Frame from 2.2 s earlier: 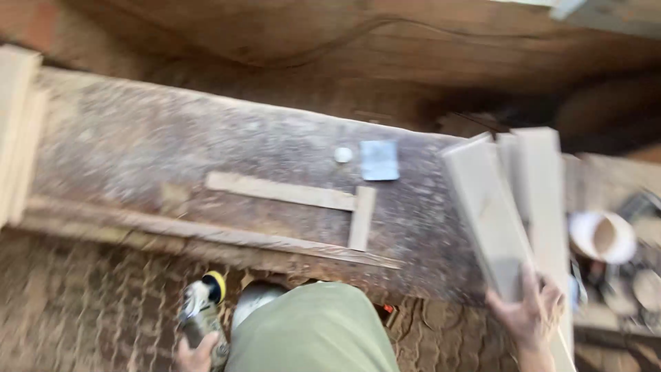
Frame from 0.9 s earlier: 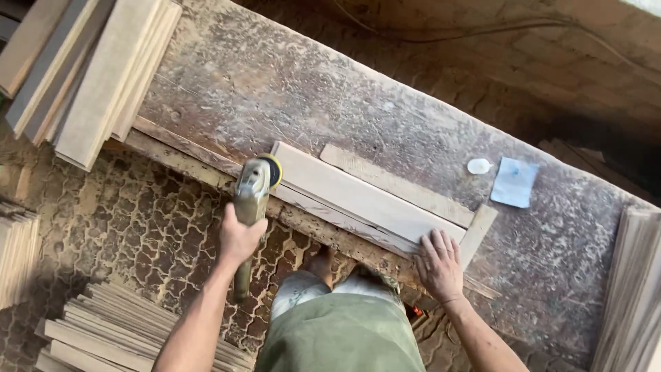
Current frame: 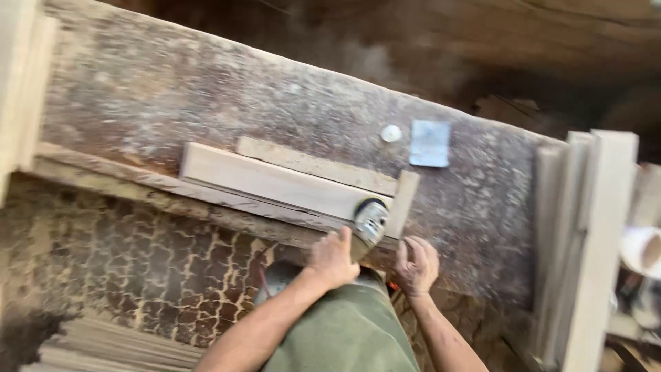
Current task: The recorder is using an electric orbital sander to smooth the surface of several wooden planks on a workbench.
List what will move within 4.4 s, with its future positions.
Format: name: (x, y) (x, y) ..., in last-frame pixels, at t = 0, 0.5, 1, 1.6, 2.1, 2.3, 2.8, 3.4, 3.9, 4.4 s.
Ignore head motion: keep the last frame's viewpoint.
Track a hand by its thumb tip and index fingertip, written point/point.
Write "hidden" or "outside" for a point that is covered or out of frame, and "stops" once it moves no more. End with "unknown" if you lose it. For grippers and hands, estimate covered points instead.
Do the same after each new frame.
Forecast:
electric sander with yellow pad: (362, 236) (186, 196) (311, 224) (254, 211) (225, 208) (316, 223) (248, 213) (315, 239) (243, 224) (241, 212)
left hand: (353, 263)/(342, 232) (199, 215)/(176, 197) (316, 252)/(293, 225) (252, 239)/(233, 211) (239, 230)/(213, 213) (313, 256)/(298, 228) (252, 244)/(230, 218) (310, 269)/(295, 240) (244, 251)/(224, 227) (253, 233)/(223, 208)
right hand: (399, 243)/(404, 237) (371, 250)/(388, 225) (376, 248)/(399, 222) (388, 207)/(416, 200) (385, 200)/(413, 199) (391, 195)/(414, 200) (375, 203)/(409, 200) (379, 202)/(410, 200) (382, 203)/(410, 203) (405, 195)/(417, 198)

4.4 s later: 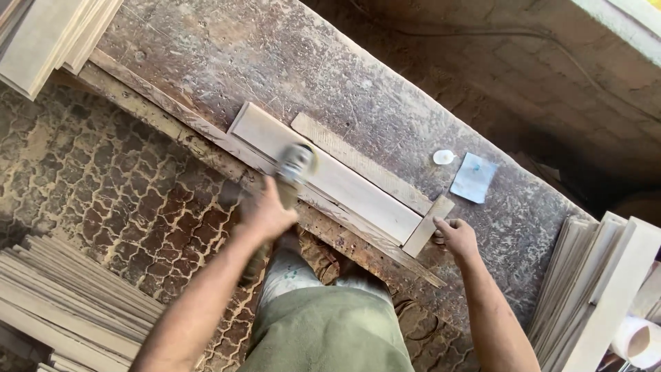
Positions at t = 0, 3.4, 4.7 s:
electric sander with yellow pad: (285, 186) hidden (187, 164)
pale wooden plank: (617, 305) (614, 344) (310, 172)
right hand: (433, 220)/(441, 226) (541, 366)/(589, 364) (348, 218)/(346, 194)

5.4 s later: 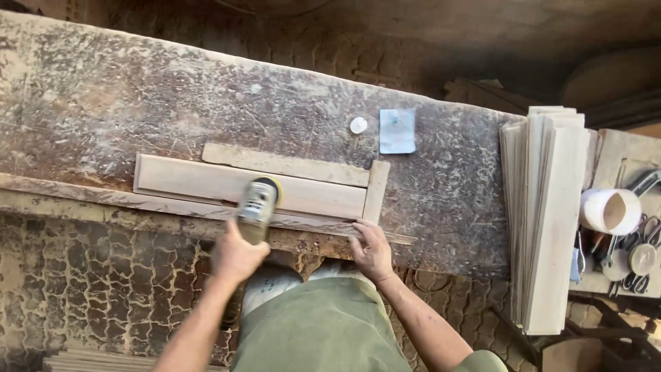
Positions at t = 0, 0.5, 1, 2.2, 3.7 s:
electric sander with yellow pad: (253, 222) (320, 217) (132, 209) (122, 222) (223, 224)
left hand: (262, 246)/(240, 225) (313, 238)/(303, 220) (155, 223)/(130, 211) (152, 234)/(123, 223) (217, 250)/(212, 223)
right hand: (350, 237)/(353, 224) (369, 231)/(375, 221) (359, 208)/(371, 206) (358, 201)/(365, 189) (296, 180)/(306, 170)

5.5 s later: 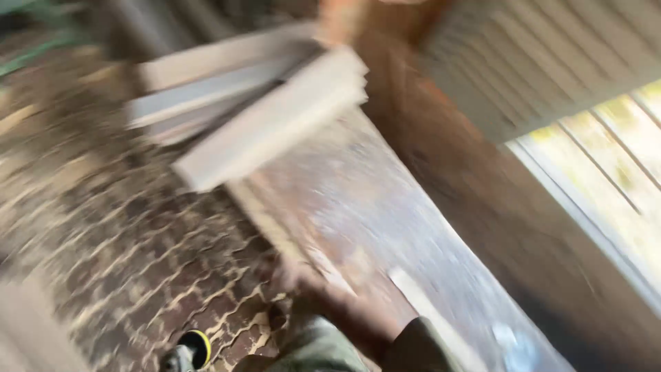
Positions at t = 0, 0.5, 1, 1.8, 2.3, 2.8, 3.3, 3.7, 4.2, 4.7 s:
electric sander with yellow pad: hidden hidden (343, 367) (349, 362) (356, 305) outside (396, 342) (414, 358) outside (387, 355)
pale wooden plank: outside outside outside (445, 348) (434, 344) stops
right hand: (264, 268)/(254, 262) outside outside outside/(425, 345) outside outside outside outside outside outside

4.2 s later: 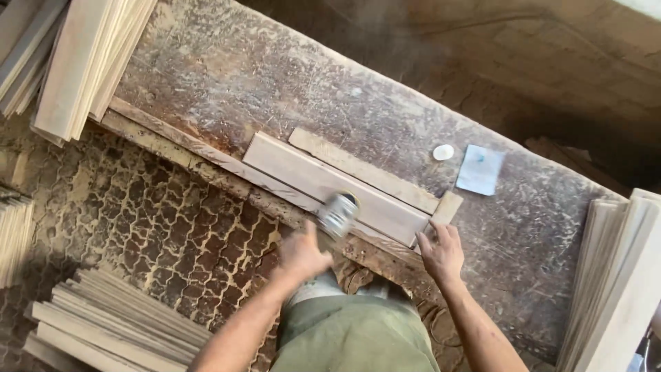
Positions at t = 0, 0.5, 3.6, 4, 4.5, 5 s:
electric sander with yellow pad: (330, 229) (274, 207) (264, 257) (282, 290) (242, 232) (265, 187)
pale wooden plank: (628, 295) (628, 295) (657, 330) (430, 265) (338, 196) (332, 190)
left hand: (326, 255)/(310, 229) (281, 233)/(262, 213) (270, 275)/(257, 256) (297, 304)/(283, 276) (263, 245)/(247, 233) (279, 206)/(258, 186)
right hand: (418, 234)/(430, 222) (414, 221)/(416, 218) (598, 348)/(654, 347) (429, 289)/(432, 256) (342, 216)/(341, 192) (404, 273)/(406, 252)

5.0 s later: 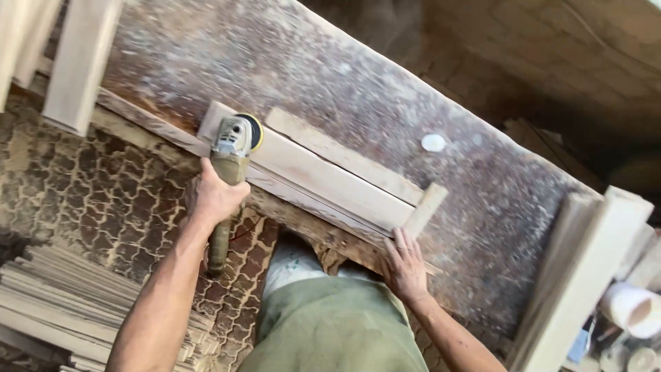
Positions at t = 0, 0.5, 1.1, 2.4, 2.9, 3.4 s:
electric sander with yellow pad: (229, 167) (391, 246) (185, 157) (238, 191) (355, 241) (186, 164)
left hand: (247, 191)/(221, 166) (378, 271)/(366, 237) (209, 178)/(171, 152) (248, 220)/(222, 192) (340, 266)/(332, 237) (200, 194)/(172, 162)
right hand: (382, 259)/(385, 238) (431, 255)/(436, 246) (402, 216)/(409, 209) (402, 210)/(404, 205) (397, 202)/(399, 195) (362, 179)/(367, 176)

